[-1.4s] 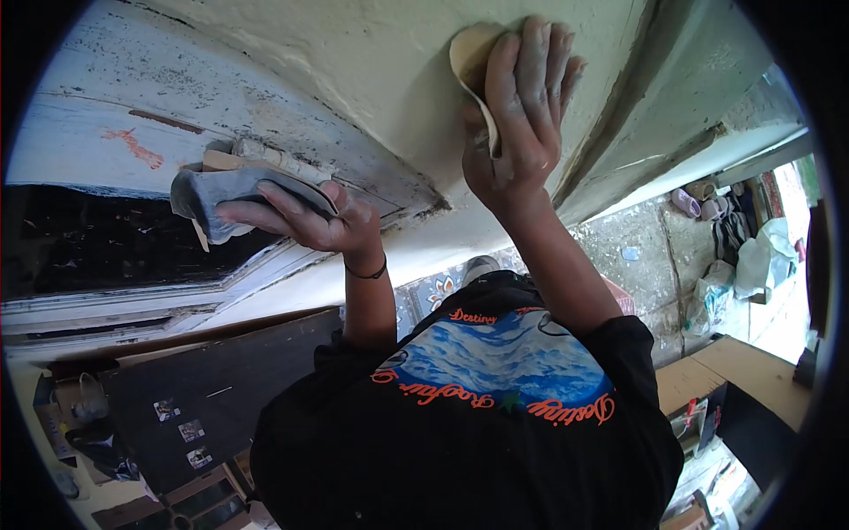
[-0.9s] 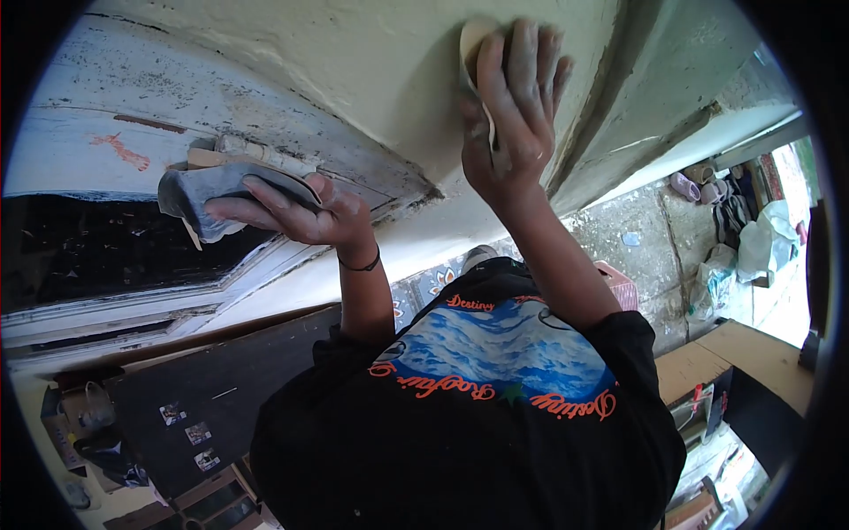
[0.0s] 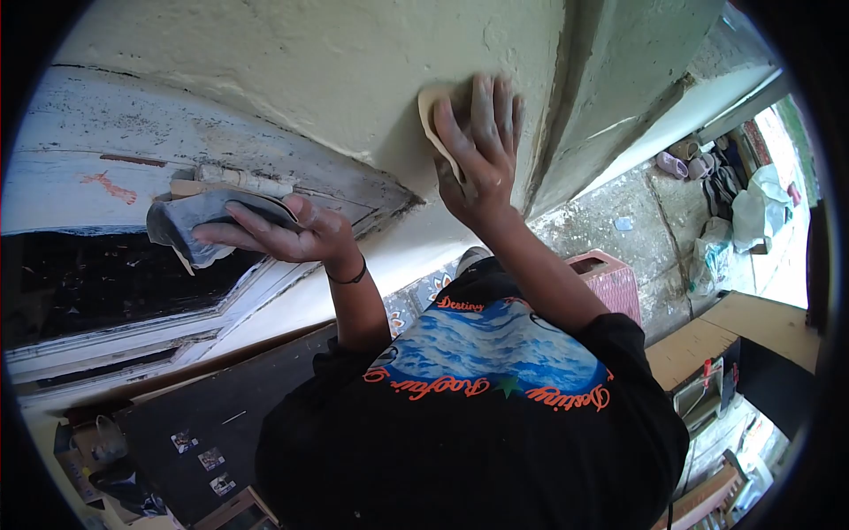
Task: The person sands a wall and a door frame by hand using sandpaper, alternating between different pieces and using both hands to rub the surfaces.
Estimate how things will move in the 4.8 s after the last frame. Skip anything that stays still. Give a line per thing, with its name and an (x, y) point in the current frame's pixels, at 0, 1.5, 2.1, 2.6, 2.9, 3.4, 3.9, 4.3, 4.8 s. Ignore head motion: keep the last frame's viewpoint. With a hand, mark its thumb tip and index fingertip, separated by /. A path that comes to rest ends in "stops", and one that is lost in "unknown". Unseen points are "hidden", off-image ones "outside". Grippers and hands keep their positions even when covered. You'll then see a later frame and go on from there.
small gray sandpaper piece with tan backing: (440, 119) (448, 101) (469, 112) (464, 118) (465, 116) (456, 119) (453, 98) (456, 111) (469, 155)
right hand: (434, 161)/(430, 115) (432, 120)/(431, 71) (450, 146)/(449, 104) (443, 146)/(444, 106) (438, 145)/(442, 105) (434, 136)/(431, 98) (427, 130)/(424, 90) (431, 137)/(428, 100) (465, 166)/(462, 127)

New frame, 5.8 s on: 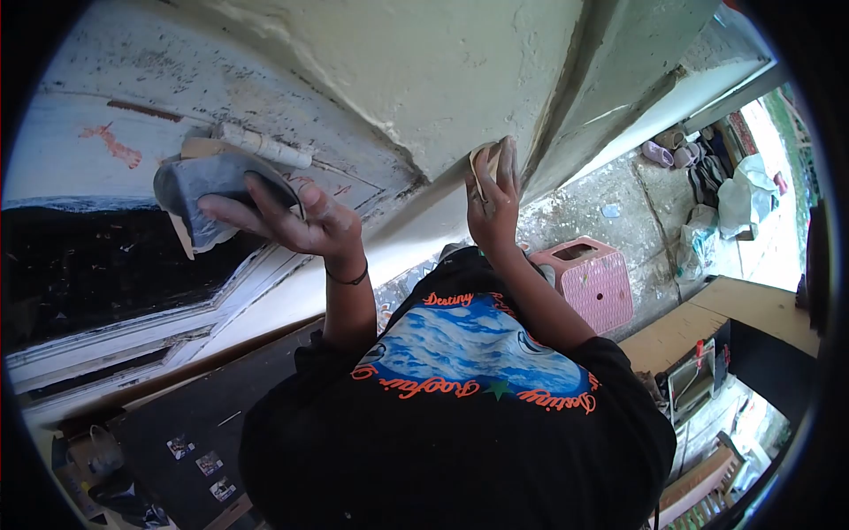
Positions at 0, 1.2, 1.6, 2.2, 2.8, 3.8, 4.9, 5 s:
small gray sandpaper piece with tan backing: (482, 166) (465, 52) (453, 18) outside (474, 44) (477, 64) (491, 42) (491, 46)
large dark gray sandpaper sheet: (215, 189) (174, 214) (161, 205) (163, 215) (167, 216) (164, 220) (169, 214) (170, 211)
left hand: (305, 194)/(241, 173) (237, 196)/(181, 221) (236, 185)/(158, 208) (244, 196)/(184, 196) (257, 185)/(196, 190) (248, 194)/(192, 199) (263, 189)/(178, 216) (262, 188)/(179, 213)
right hand: (473, 184)/(476, 150) (460, 80)/(479, 27) (439, 47)/outside outside (454, 67)/(471, 23) (457, 85)/(459, 40) (467, 67)/(479, 12) (462, 83)/(473, 31)

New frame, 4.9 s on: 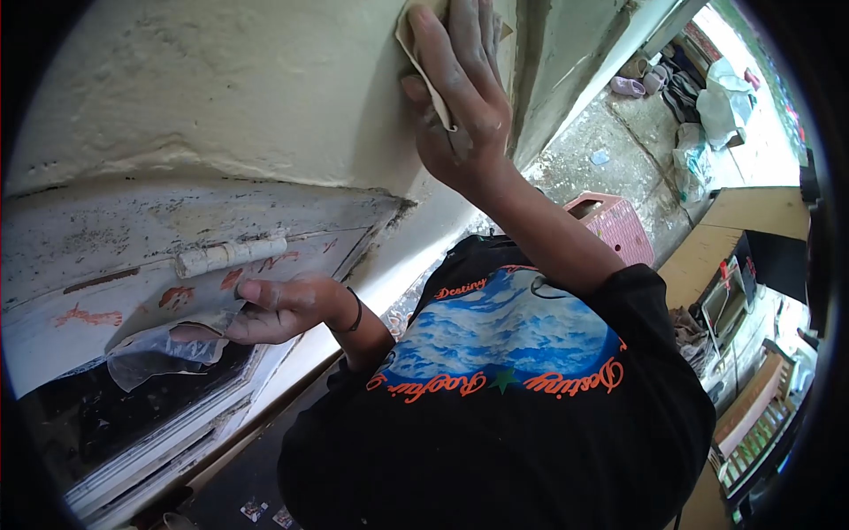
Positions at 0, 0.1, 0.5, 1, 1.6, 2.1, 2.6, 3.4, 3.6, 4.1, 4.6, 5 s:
small gray sandpaper piece with tan backing: (427, 50) (428, 55) (424, 71) (424, 79) (478, 107) (487, 59) (489, 89) (492, 56) (494, 66) (498, 74) (500, 52) (505, 70)
left hand: (246, 294)/(180, 337) (246, 293)/(179, 332) (243, 292)/(178, 333) (244, 288)/(182, 331) (241, 288)/(188, 324) (240, 288)/(189, 321) (238, 286)/(185, 322) (241, 288)/(184, 323) (240, 290)/(186, 321) (240, 290)/(184, 325) (243, 290)/(184, 329) (238, 287)/(185, 322)
right hand: (411, 85)/(401, 23) (411, 104)/(401, 47) (395, 122)/(391, 67) (412, 120)/(404, 73) (458, 123)/(462, 64) (467, 83)/(463, 15) (471, 100)/(471, 43) (477, 80)/(473, 20) (477, 88)/(476, 30) (481, 82)/(483, 25) (478, 71)/(479, 8) (485, 87)/(484, 31)

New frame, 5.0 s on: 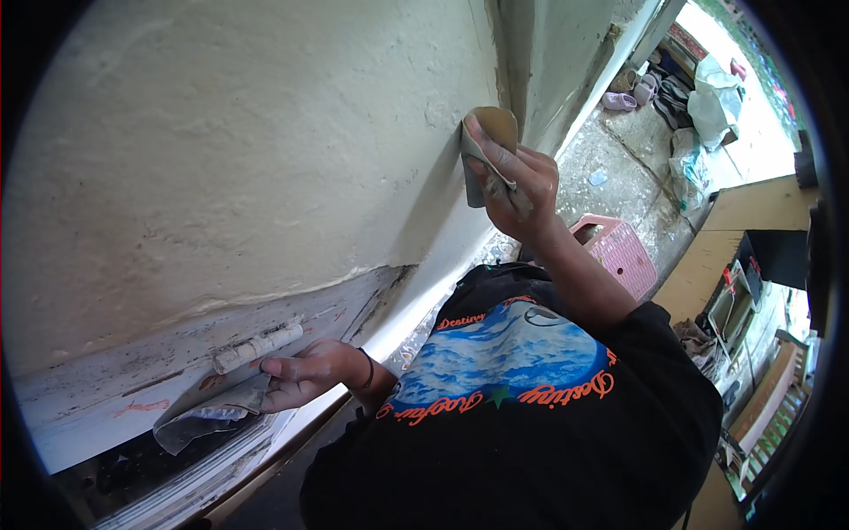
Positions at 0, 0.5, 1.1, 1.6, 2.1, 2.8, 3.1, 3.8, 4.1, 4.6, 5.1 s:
small gray sandpaper piece with tan backing: (488, 150) (485, 138) (476, 137) (480, 166) (483, 156) (470, 171) (474, 161) (457, 174) (454, 158) (461, 123) (448, 145)
right hand: (472, 162)/(465, 117) (477, 156)/(460, 117) (462, 151)/(448, 104) (471, 178)/(462, 135) (466, 174)/(465, 129) (453, 190)/(447, 145) (458, 176)/(451, 129) (441, 189)/(429, 150) (433, 181)/(424, 140) (434, 142)/(428, 93) (429, 173)/(412, 123)

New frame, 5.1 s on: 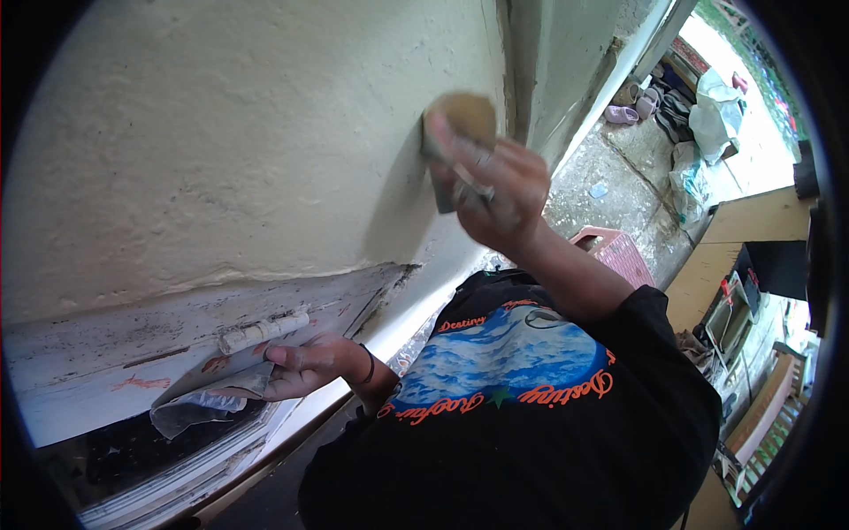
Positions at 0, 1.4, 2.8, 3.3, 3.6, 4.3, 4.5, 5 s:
small gray sandpaper piece with tan backing: (459, 143) (430, 190) (426, 245) (485, 243) (471, 283) (464, 355) (461, 356) (435, 315)
large dark gray sandpaper sheet: (210, 395) (210, 394) (211, 395) (225, 408) (313, 378) (420, 345) (417, 335) (398, 305)
left hand: (269, 357)/(213, 387) (271, 357)/(211, 387) (271, 358)/(213, 391) (260, 398)/(228, 413) (328, 402)/(286, 405) (410, 352)/(400, 321) (424, 362)/(423, 330) (407, 327)/(403, 331)
right hand: (439, 171)/(428, 120) (433, 213)/(398, 185) (445, 281)/(409, 247) (501, 210)/(457, 232) (492, 249)/(445, 274) (461, 356)/(451, 347) (460, 352)/(450, 345) (488, 256)/(457, 274)

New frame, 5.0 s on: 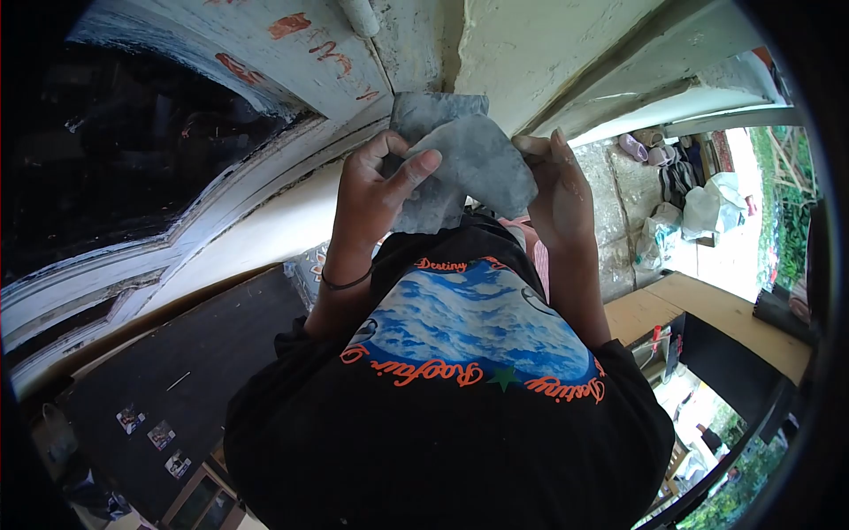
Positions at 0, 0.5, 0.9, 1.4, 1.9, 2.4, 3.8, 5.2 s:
small gray sandpaper piece with tan backing: (475, 162) (489, 194) (425, 174) (456, 226) (464, 236) (214, 164) (171, 157) (205, 115)
large dark gray sandpaper sheet: (432, 132) (480, 125) (509, 150) (541, 149) (530, 165) (594, 90) (692, 33) outside
left hand: (439, 157)/(418, 169) (439, 162)/(424, 162) (371, 174)/(369, 158) (467, 195)/(440, 201) (490, 211)/(465, 208) (143, 329)/(81, 168) (199, 94)/(72, 178) (231, 87)/(142, 109)
right hand: (560, 133)/(510, 136) (531, 176)/(502, 126) (552, 143)/(515, 126) (562, 167)/(525, 128) (543, 163)/(503, 157) (569, 97)/(586, 82) (642, 23)/(670, 0) outside

